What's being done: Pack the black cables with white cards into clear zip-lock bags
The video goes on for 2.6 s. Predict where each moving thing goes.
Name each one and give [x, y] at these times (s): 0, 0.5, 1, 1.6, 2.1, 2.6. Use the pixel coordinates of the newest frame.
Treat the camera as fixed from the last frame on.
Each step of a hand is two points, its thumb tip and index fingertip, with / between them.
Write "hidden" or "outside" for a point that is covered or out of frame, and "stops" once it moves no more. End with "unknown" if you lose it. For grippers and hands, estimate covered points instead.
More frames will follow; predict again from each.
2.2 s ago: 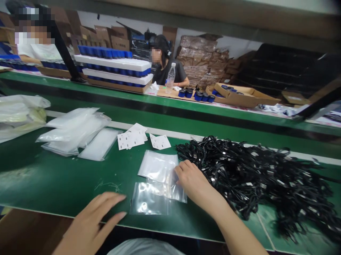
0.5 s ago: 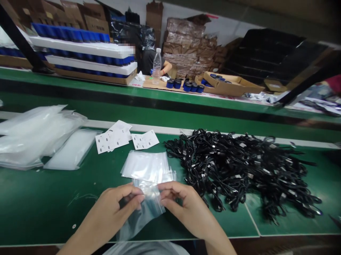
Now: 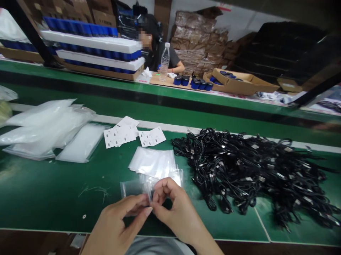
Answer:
clear zip-lock bag: [145, 195] [144, 197] [143, 189] [136, 192] [119, 177] [108, 173]
white printed card: [152, 137] [152, 137] [152, 137] [147, 136] [139, 185] [134, 195]
left hand: [147, 209]/[150, 199] [145, 204]/[149, 210] [143, 202]/[140, 215] [139, 200]/[135, 219] [121, 181]/[127, 188] [108, 178]/[115, 187]
right hand: [154, 205]/[154, 193] [148, 210]/[145, 200] [151, 203]/[144, 211] [145, 148]/[149, 132] [155, 195]/[147, 196] [140, 208]/[157, 175]

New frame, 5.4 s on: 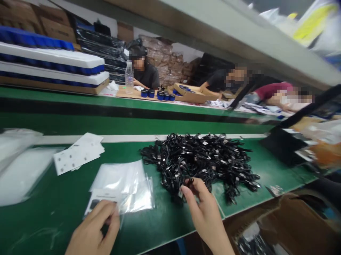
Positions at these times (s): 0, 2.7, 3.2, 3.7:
coiled black cable: [187, 189] hidden hidden [130, 227]
right hand: [181, 190]/[179, 188] [134, 215]/[134, 208] [140, 210]/[138, 212] [139, 202]/[138, 211]

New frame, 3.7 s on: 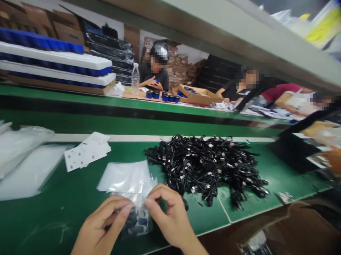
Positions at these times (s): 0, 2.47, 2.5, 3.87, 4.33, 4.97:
clear zip-lock bag: [136, 216] outside outside hidden hidden hidden
white printed card: [136, 221] outside outside hidden hidden hidden
stack of clear zip-lock bags: [127, 180] [127, 180] [127, 180] [117, 186] [134, 186] [136, 186]
right hand: [147, 202]/[146, 210] [109, 254]/outside [110, 254]/outside unknown

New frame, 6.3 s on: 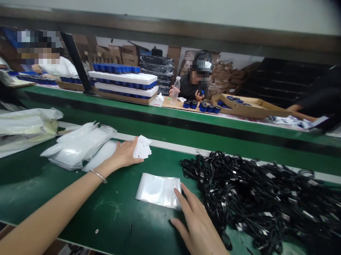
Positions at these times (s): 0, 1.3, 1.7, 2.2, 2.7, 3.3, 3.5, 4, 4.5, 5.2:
fanned pile of white cards: [140, 148] [141, 153] stops
left hand: [143, 158]/[138, 136] [132, 151]/[130, 145] [124, 145]/[122, 142] [132, 151]/[127, 138] [136, 165]/[136, 144] [136, 166]/[133, 142] stops
right hand: [179, 214]/[176, 189] [149, 147]/[151, 144] [149, 143]/[150, 140] [144, 142]/[145, 140] [148, 146]/[150, 144] [151, 143]/[153, 142] [147, 148]/[149, 146] stops

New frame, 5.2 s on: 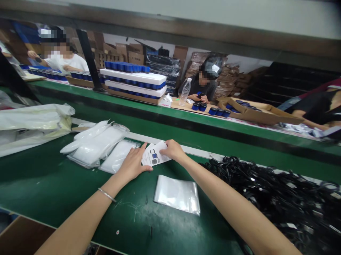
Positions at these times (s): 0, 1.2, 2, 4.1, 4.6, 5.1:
small stack of white printed cards: [158, 153] [161, 165] [164, 153] [172, 157] [186, 155] [187, 180]
left hand: [151, 167]/[146, 143] [153, 165]/[153, 157] [154, 159]/[146, 142] unknown
right hand: [160, 149]/[161, 146] [161, 154]/[162, 153] [167, 154]/[167, 152] [179, 162]/[177, 159] [190, 159]/[191, 155] [199, 189]/[195, 191]

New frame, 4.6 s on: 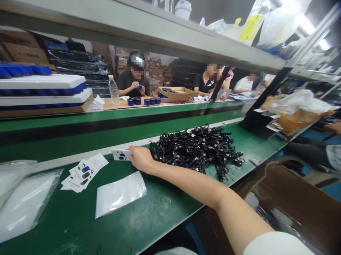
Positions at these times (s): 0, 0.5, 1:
small stack of white printed cards: [122, 155] [108, 181] [109, 202]
right hand: [126, 157]/[128, 152] [121, 181]/[118, 185] [114, 218]/[113, 196]

